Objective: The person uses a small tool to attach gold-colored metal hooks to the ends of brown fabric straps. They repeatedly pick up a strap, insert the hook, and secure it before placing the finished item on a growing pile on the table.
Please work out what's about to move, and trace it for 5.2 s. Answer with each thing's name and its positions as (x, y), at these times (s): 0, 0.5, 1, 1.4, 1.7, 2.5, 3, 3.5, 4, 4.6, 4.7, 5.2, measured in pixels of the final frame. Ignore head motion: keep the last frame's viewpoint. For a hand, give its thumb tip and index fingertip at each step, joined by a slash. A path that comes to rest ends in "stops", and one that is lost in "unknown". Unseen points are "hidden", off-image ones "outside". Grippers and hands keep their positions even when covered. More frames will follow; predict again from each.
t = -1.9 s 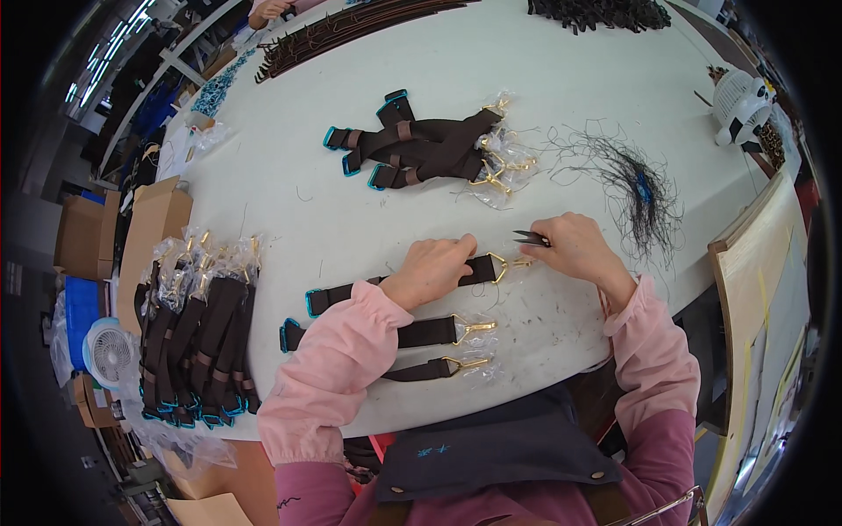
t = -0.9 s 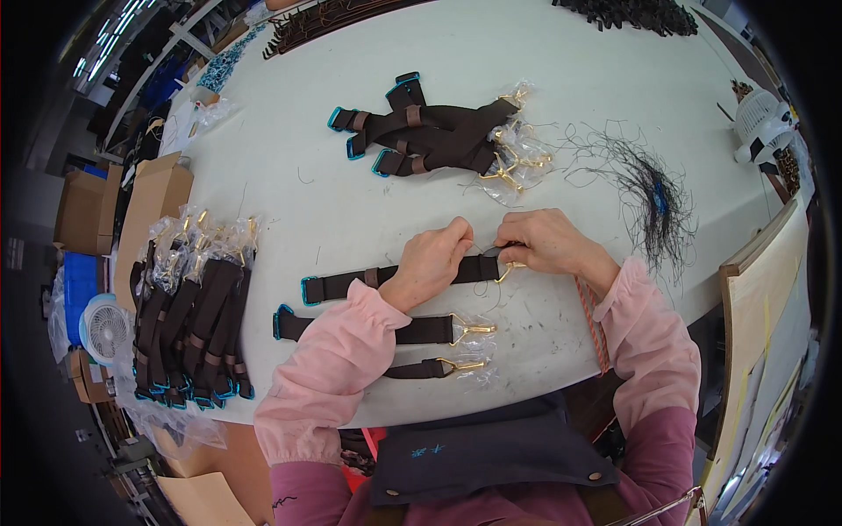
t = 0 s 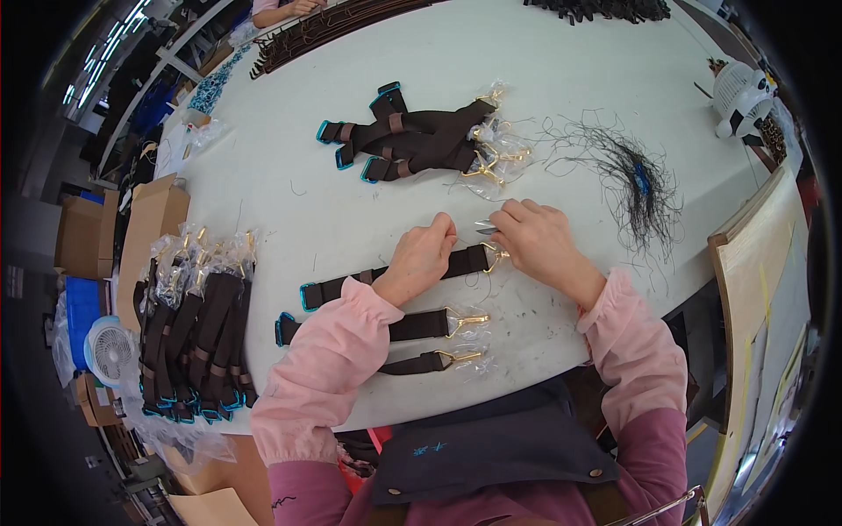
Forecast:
small black thread snips: (492, 227) (510, 264) (498, 263) (494, 262) (492, 261) (493, 261) (494, 260) (493, 260) (491, 260) (490, 259) (489, 258) (522, 224)
left hand: (450, 236)/(446, 235) (471, 249)/(469, 236) (475, 255)/(474, 246) (474, 247)/(477, 236) (477, 249)/(480, 234) (478, 245)/(479, 231) (479, 245)/(480, 231) (479, 246)/(480, 231) (461, 261)/(462, 250) (468, 252)/(467, 244) (468, 246)/(466, 235) (431, 260)/(436, 246)
right hand: (495, 242)/(505, 235) (510, 274)/(517, 258) (499, 276)/(507, 263) (496, 275)/(505, 265) (496, 275)/(505, 265) (497, 274)/(505, 265) (497, 272)/(506, 264) (497, 273)/(505, 265) (495, 272)/(504, 264) (495, 269)/(500, 265) (494, 270)/(500, 264) (508, 235)/(522, 220)

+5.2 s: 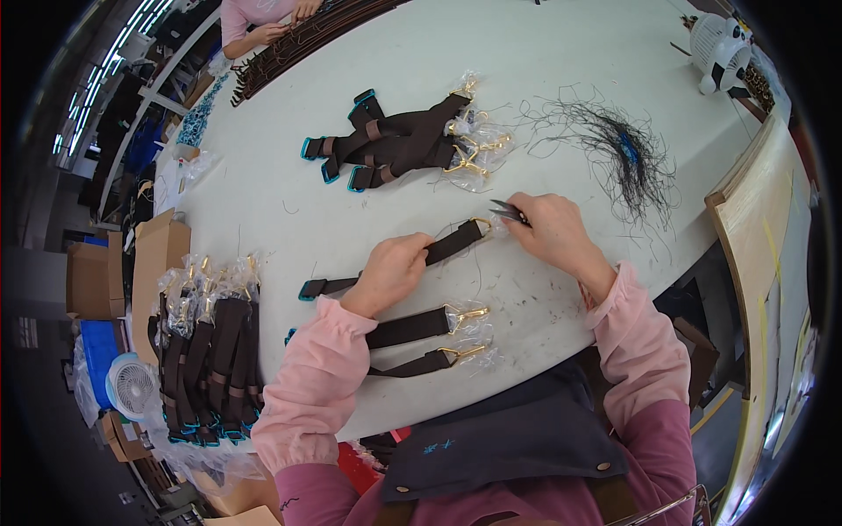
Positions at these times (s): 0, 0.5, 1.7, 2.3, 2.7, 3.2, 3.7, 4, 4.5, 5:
small black thread snips: (512, 212) (501, 221) (503, 252) (496, 250) (494, 249) (496, 249) (495, 250) (494, 252) (494, 251) (504, 224)
left hand: (427, 259)/(431, 245) (444, 247)/(444, 232) (478, 243)/(471, 241) (478, 241)/(475, 240) (479, 242)/(478, 241) (478, 241)/(476, 240) (477, 241)/(474, 240) (477, 240)/(473, 241) (477, 240)/(473, 241) (467, 217)/(463, 230)
right hand: (500, 224)/(512, 207) (502, 232)/(510, 225) (505, 263)/(518, 250) (499, 259)/(512, 248) (499, 257)/(510, 245) (496, 259)/(510, 248) (496, 261)/(510, 249) (496, 263)/(510, 250) (497, 261)/(508, 249) (502, 241)/(508, 221)

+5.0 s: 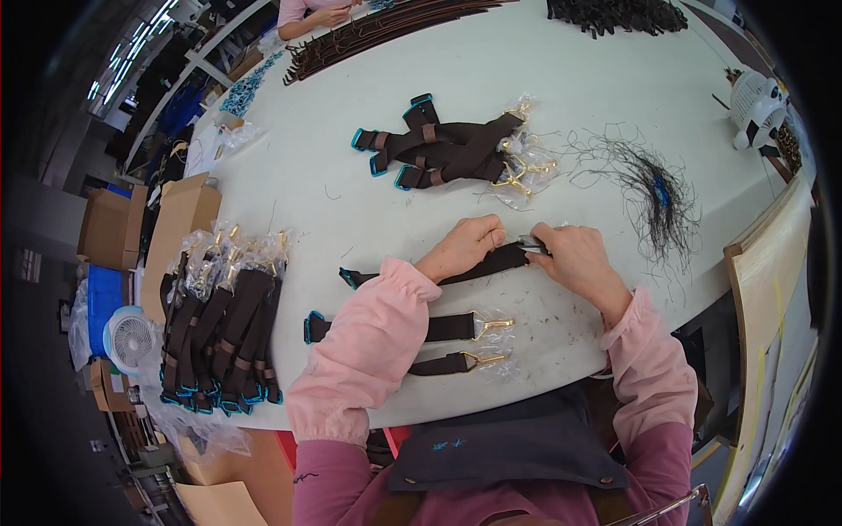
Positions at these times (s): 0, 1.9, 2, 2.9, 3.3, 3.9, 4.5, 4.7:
small black thread snips: (537, 245) (520, 256) (521, 257) (531, 233) (526, 250) (523, 252) (518, 252) (541, 237)
left hand: (503, 232)/(497, 244) (500, 251)/(497, 245) (500, 251)/(498, 245) (501, 251)/(498, 246) (500, 253)/(498, 247) (500, 255)/(498, 248) (499, 252)/(497, 246) (494, 234)/(487, 224)
right hand: (533, 260)/(541, 242) (524, 267)/(538, 259) (524, 267)/(538, 259) (530, 246)/(539, 233) (530, 261)/(535, 251) (528, 261)/(534, 252) (524, 261)/(529, 251) (533, 255)/(541, 237)

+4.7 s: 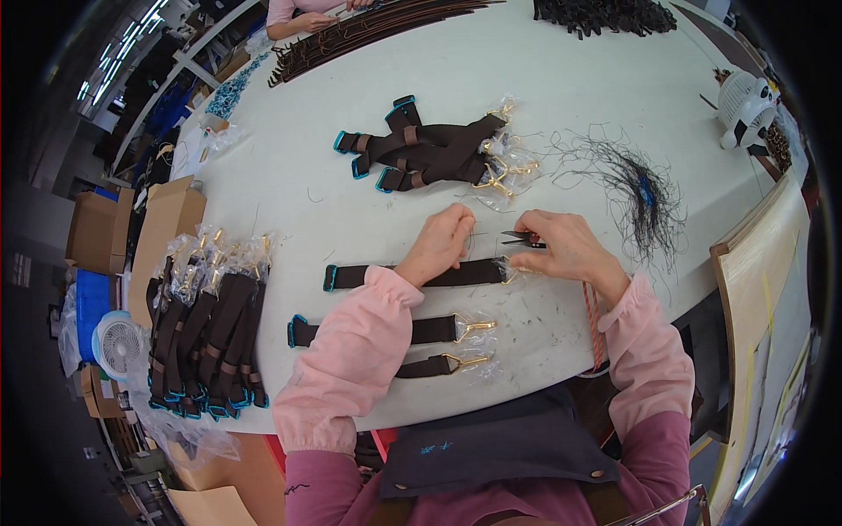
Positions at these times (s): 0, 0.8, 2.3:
small black thread snips: (525, 238) (485, 326) (476, 229)
brown strap with gold hook and teal buckle: (424, 275) (378, 333) (383, 330)
brown strap with plastic-wrapped gold hook: (446, 156) (446, 156) (405, 237)
left hand: (477, 235)/(470, 224) (327, 350)/(316, 318) (412, 234)/(399, 209)
right hand: (516, 256)/(524, 238) (476, 331)/(485, 315) (481, 234)/(469, 211)

